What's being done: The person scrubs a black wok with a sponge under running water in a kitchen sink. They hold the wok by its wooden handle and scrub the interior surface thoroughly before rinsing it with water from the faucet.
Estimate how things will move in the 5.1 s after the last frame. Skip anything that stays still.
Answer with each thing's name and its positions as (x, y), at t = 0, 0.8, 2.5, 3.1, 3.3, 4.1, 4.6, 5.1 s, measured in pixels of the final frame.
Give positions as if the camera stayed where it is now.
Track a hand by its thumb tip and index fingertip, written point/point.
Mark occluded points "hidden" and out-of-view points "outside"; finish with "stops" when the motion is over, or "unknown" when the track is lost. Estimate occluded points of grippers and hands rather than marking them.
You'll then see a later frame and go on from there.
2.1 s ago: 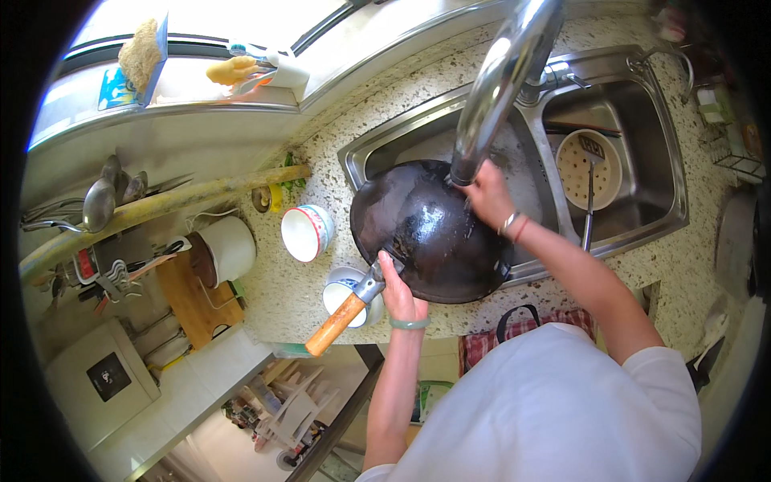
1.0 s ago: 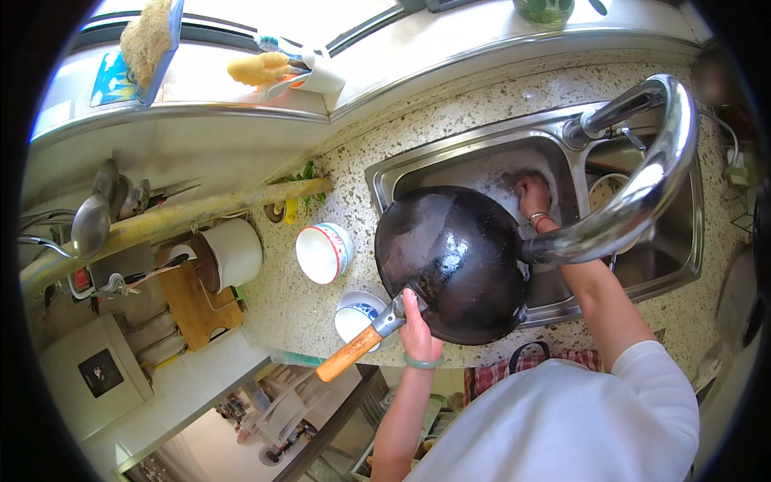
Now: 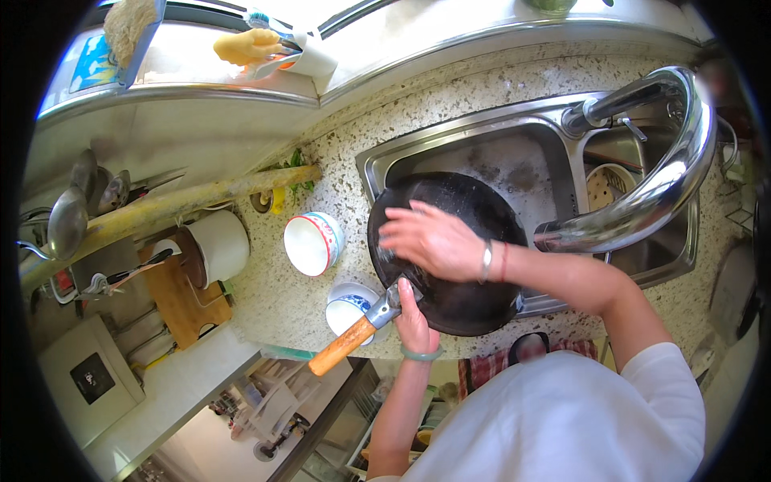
steel wool scouring sponge: hidden (468, 176) hidden hidden hidden hidden hidden (511, 198)
left hand: (399, 284)/(409, 271) (394, 279)/(405, 265) (406, 283)/(417, 265) (407, 280)/(418, 262) (405, 283)/(417, 265) (406, 283)/(416, 265) (405, 284)/(416, 266) (422, 299)/(447, 280)
right hand: (405, 251)/(389, 238) (475, 191)/(469, 181) (479, 249)/(482, 219) (493, 199)/(491, 182) (480, 254)/(481, 223) (485, 240)/(489, 215) (474, 264)/(473, 230) (513, 200)/(511, 197)

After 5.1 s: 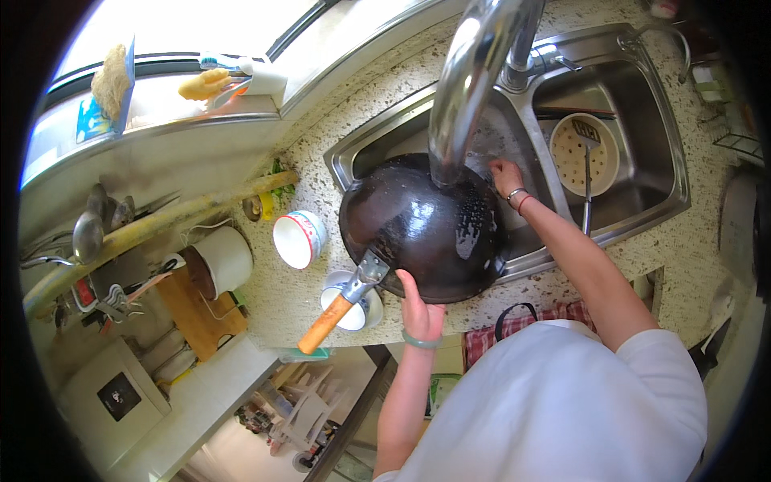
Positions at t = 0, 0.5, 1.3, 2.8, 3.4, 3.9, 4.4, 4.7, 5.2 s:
black wok with wooden handle: (422, 228) (415, 226) (423, 216) (444, 200) (432, 202) (428, 207) (432, 204) (423, 208) (425, 207)
steel wool scouring sponge: (489, 167) (434, 184) (378, 220) (398, 231) (385, 251) (381, 184) (394, 124) (374, 179) (387, 127)
left hand: (398, 270)/(424, 251) (372, 258)/(385, 234) (423, 237)/(407, 215) (436, 267)/(426, 247) (406, 260)/(407, 247) (405, 256)/(399, 251) (406, 255)/(393, 251) (401, 258)/(389, 253) (399, 253)/(387, 246)
right hand: (491, 169)/(489, 166) (441, 195)/(429, 175) (392, 219)/(392, 213) (409, 229)/(405, 225) (398, 240)/(394, 240) (397, 185)/(398, 182) (398, 133)/(405, 135) (386, 178)/(395, 175) (396, 143)/(396, 141)

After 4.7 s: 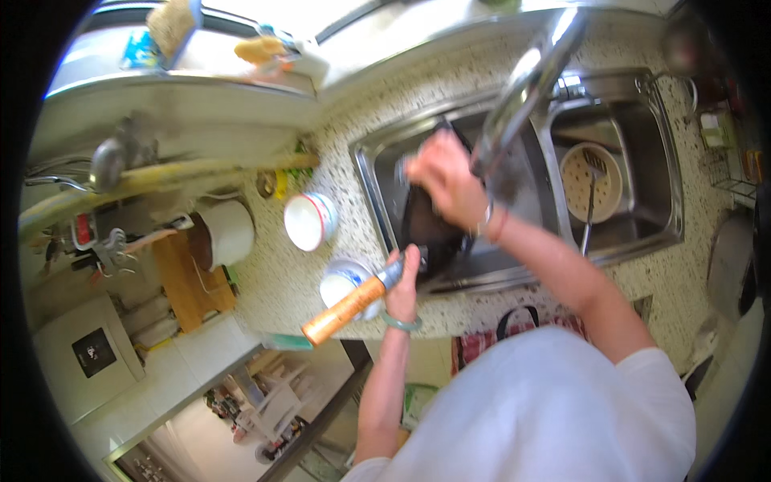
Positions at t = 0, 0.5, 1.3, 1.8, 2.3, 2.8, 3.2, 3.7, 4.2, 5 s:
black wok with wooden handle: (438, 207) (442, 206) (444, 200) (439, 202) (438, 203) (424, 210) (417, 215) (403, 229) (436, 238) (449, 231)
steel wool scouring sponge: (404, 170) (423, 125) (399, 212) (403, 196) (503, 175) (425, 189) (419, 176) (463, 164) (463, 161) hidden
left hand: (413, 250)/(398, 247) (412, 245)/(398, 239) (411, 249)/(394, 247) (411, 253)/(398, 246) (396, 259)/(388, 254) (361, 264)/(366, 258) (353, 275)/(362, 261) (325, 286)/(335, 265) (359, 287)/(375, 265) (382, 262)/(401, 248)
right hand: (415, 171)/(424, 170) (428, 141)/(429, 139) (412, 215)/(415, 211) (422, 192)/(420, 186) (493, 193)/(495, 187) (447, 188)/(444, 169) (445, 180)/(433, 160) (468, 156)/(457, 152) (474, 163)/(465, 156) (473, 212)/(469, 189)

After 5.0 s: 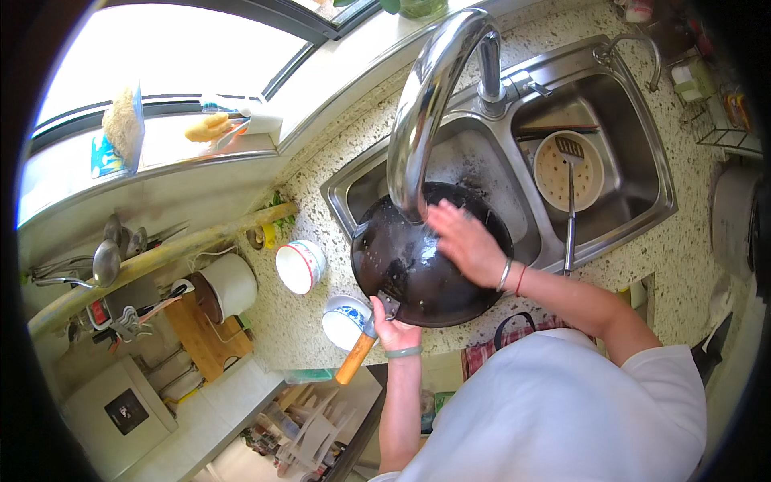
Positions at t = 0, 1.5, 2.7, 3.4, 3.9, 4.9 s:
black wok with wooden handle: (430, 254) (444, 246) (456, 243) stops
steel wool scouring sponge: hidden (425, 193) (420, 286) (489, 265) (512, 232) (454, 242)
left hand: (371, 297)/(388, 279) (391, 291)/(413, 271) (374, 270)/(399, 249) (378, 267)/(398, 249) (384, 269)/(407, 249) (397, 266)/(428, 238)
right hand: (446, 235)/(438, 212) (427, 216)/(428, 190) (442, 298)/(426, 268) (497, 295)/(477, 263) (513, 254)/(503, 232) (464, 261)/(465, 259)

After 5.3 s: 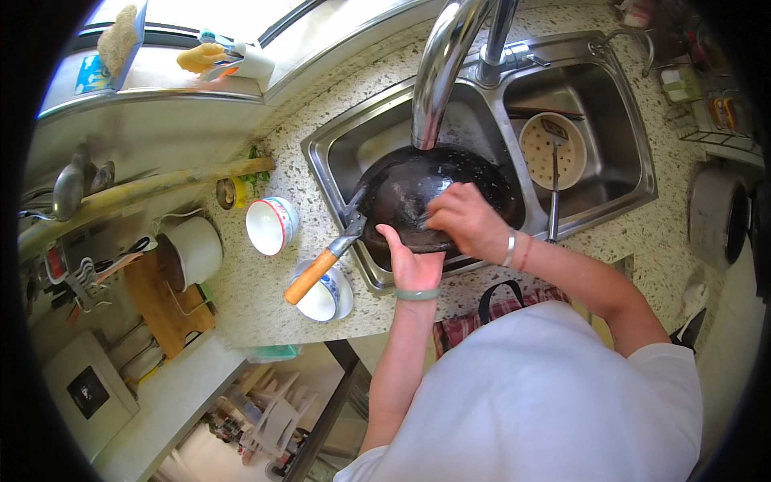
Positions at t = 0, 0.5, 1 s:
steel wool scouring sponge: (428, 217) (422, 228) (440, 232)
right hand: (453, 225)/(445, 222) (447, 239)/(437, 235) (455, 240)/(449, 236)

